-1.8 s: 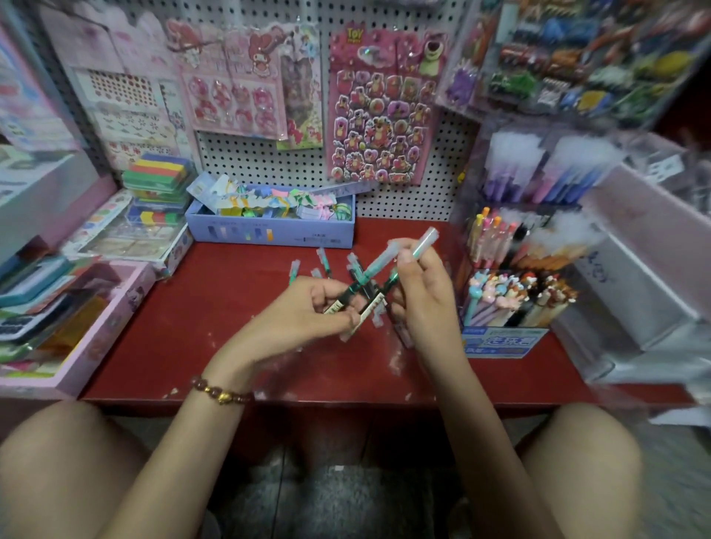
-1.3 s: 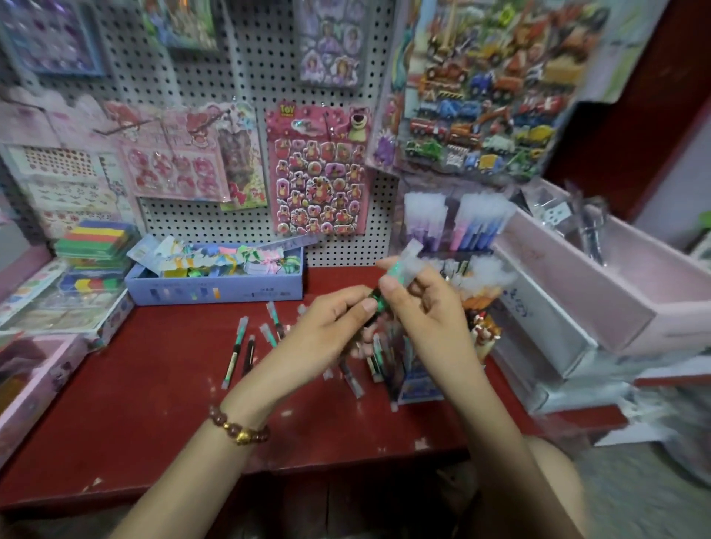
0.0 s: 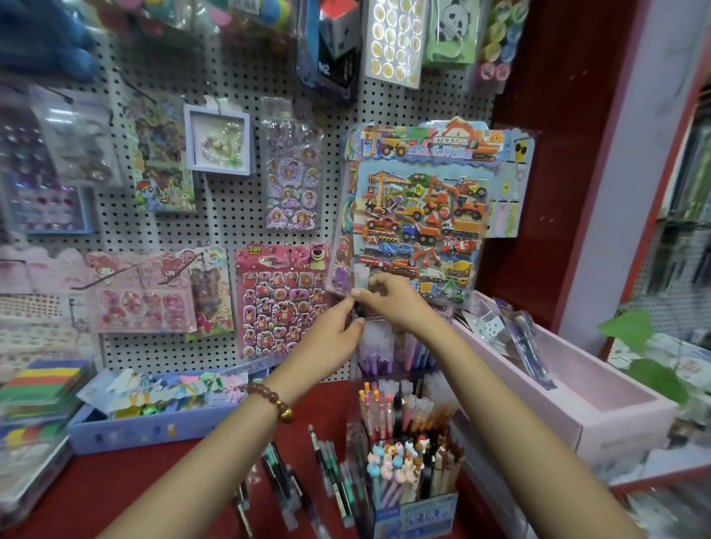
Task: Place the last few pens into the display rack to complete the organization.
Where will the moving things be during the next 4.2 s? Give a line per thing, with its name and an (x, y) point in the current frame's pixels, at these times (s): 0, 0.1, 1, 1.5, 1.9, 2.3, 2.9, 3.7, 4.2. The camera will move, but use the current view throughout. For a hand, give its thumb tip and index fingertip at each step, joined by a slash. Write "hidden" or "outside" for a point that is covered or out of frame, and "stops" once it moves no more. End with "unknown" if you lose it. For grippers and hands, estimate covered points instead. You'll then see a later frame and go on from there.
green-capped pen: (176, 511) (176, 511) (176, 511) (176, 511) (176, 511) (176, 511) (132, 536) (169, 510) (184, 517)
green-capped pen: (228, 502) (228, 502) (228, 502) (228, 502) (228, 502) (228, 502) (227, 509) (211, 484) (206, 502)
left hand: (363, 314)/(362, 282) (360, 316)/(354, 282) (355, 322)/(344, 287) (266, 425)/(281, 424) outside outside/(184, 527) outside outside/(225, 514) outside/(230, 531)
right hand: (351, 287)/(369, 299) (353, 293)/(364, 305) (347, 301)/(361, 272) (302, 423)/(297, 439) (266, 530)/(253, 537) outside (228, 538)/(247, 524) outside outside

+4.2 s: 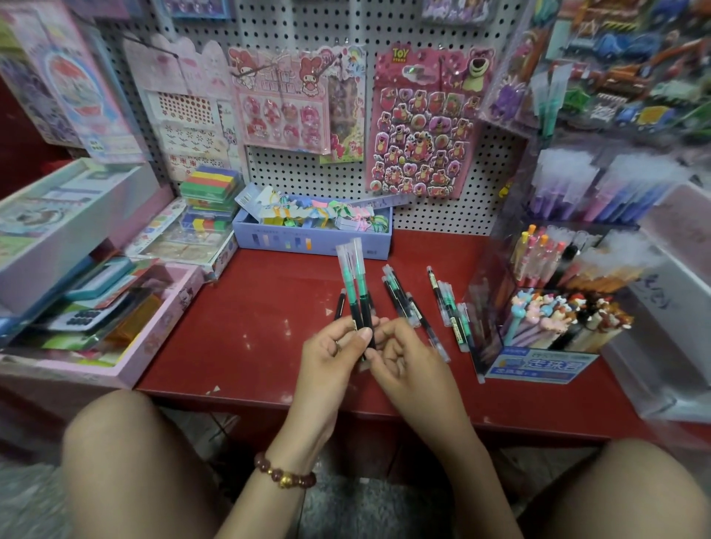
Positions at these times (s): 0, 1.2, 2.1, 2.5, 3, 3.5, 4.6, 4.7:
green-capped pen: (353, 298) (619, 153) (604, 104) (566, 101) (570, 99) (566, 108) hidden hidden
green-capped pen: (363, 295) (612, 162) (607, 105) (572, 102) (578, 98) (576, 106) hidden hidden
left hand: (371, 331)/(383, 322) (504, 197)/(523, 195) (557, 116)/(548, 90) (557, 116)/(549, 87) (545, 125)/(549, 88) (542, 118)/(552, 76) (314, 310)/(332, 302) (305, 309)/(322, 301)
right hand: (363, 353)/(374, 348) (679, 114)/(664, 140) (595, 95)/(619, 112) (552, 114)/(561, 120) (556, 119)/(559, 117) (603, 89)/(605, 72) (364, 304)/(379, 303) (369, 307)/(378, 314)

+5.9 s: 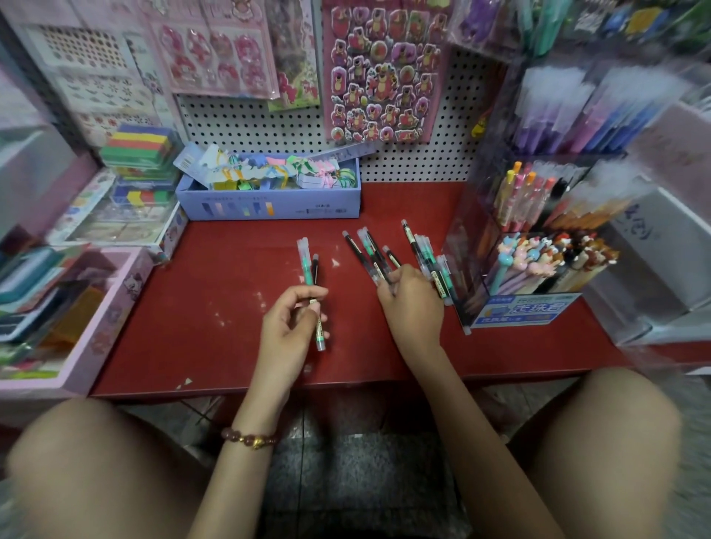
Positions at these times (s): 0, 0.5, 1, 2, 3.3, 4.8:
green-capped pen: (311, 292) (357, 274) (454, 209) outside (557, 17) hidden
green-capped pen: (374, 255) (378, 259) (451, 213) outside (577, 11) hidden
green-capped pen: (432, 267) (432, 267) (432, 267) (432, 267) (432, 267) (381, 269)
left hand: (317, 305)/(328, 292) (368, 289)/(369, 262) (449, 246)/(471, 218) (557, 37)/outside (543, 47)/(539, 19) (381, 305)/(388, 291)
right hand: (385, 277)/(392, 279) (385, 310)/(387, 312) (481, 215)/(488, 191) outside (585, 20)/outside (427, 298)/(445, 283)

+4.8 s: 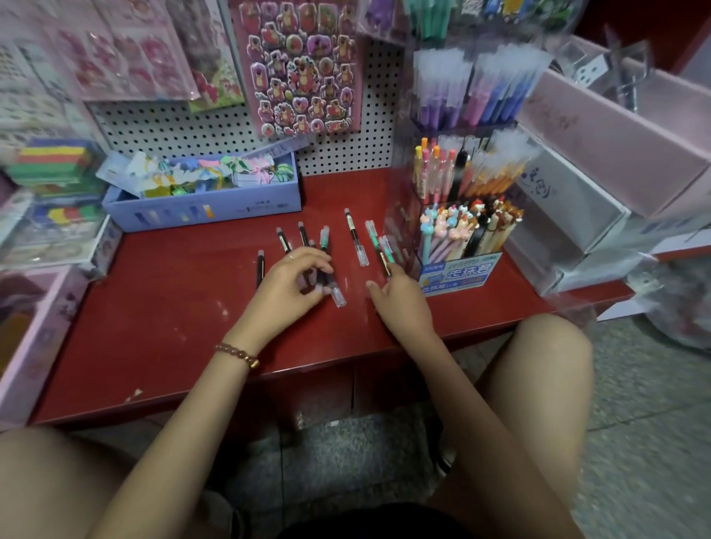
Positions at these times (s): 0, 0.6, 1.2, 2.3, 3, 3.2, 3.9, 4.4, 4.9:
green-capped pen: (324, 256) (304, 275) (319, 265) outside outside outside outside outside hidden
green-capped pen: (379, 249) (356, 261) (338, 267) outside outside outside outside outside hidden
left hand: (326, 289)/(330, 275) (308, 293)/(314, 274) (335, 281)/(338, 265) (424, 39)/outside (436, 24)/outside (436, 7)/outside (435, 20)/outside (400, 81)/(408, 59) (398, 304)/(409, 285)
right hand: (370, 276)/(387, 261) (355, 293)/(360, 312) (337, 325)/(344, 336) outside outside outside/(454, 1) (443, 8)/(421, 6) (482, 103)/(483, 68) (426, 311)/(421, 305)

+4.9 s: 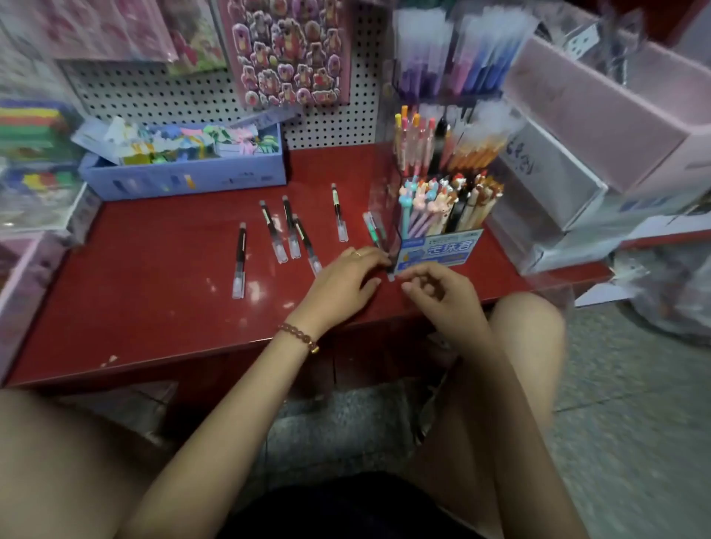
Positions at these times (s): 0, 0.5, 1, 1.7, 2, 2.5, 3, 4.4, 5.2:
green-capped pen: (379, 244) (362, 248) (361, 138) outside outside outside outside outside hidden
left hand: (378, 279)/(390, 260) (361, 273)/(357, 264) (330, 172)/(317, 176) outside outside outside outside outside (220, 273)/(228, 263)
right hand: (403, 286)/(398, 279) (403, 286)/(399, 280) (385, 165)/(382, 131) outside outside outside outside outside (294, 282)/(294, 275)

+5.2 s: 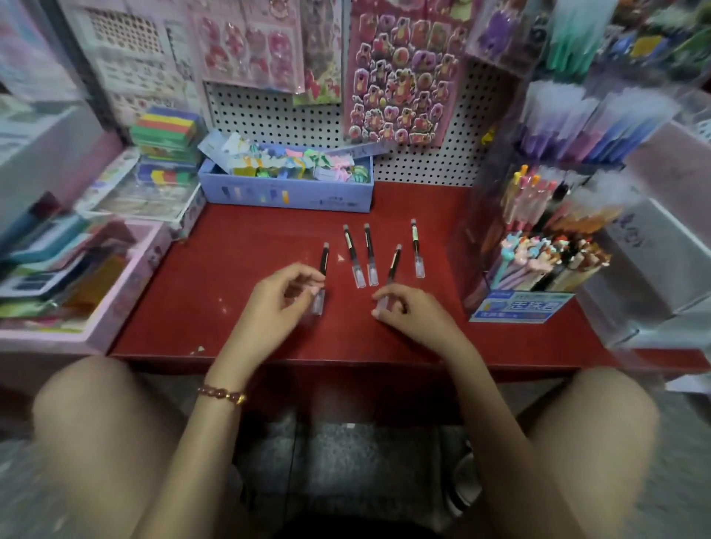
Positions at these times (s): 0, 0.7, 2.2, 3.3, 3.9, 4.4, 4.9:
black pen with clear cap: (321, 278) (321, 278) (341, 261) (664, 39) (642, 43) (686, 25) (685, 25)
black pen with clear cap: (391, 276) (353, 289) (365, 249) (697, 31) (667, 36) (705, 20) (692, 27)
left hand: (313, 290)/(327, 283) (330, 299)/(335, 260) (351, 276)/(358, 282) (566, 90)/(577, 66) (575, 59)/(566, 76) (562, 58)/(567, 66) (379, 222)/(393, 223)
right hand: (372, 310)/(374, 303) (365, 301)/(377, 296) (365, 249)/(362, 239) outside (610, 65)/(678, 51) (677, 33)/(708, 17) (432, 277)/(437, 259)

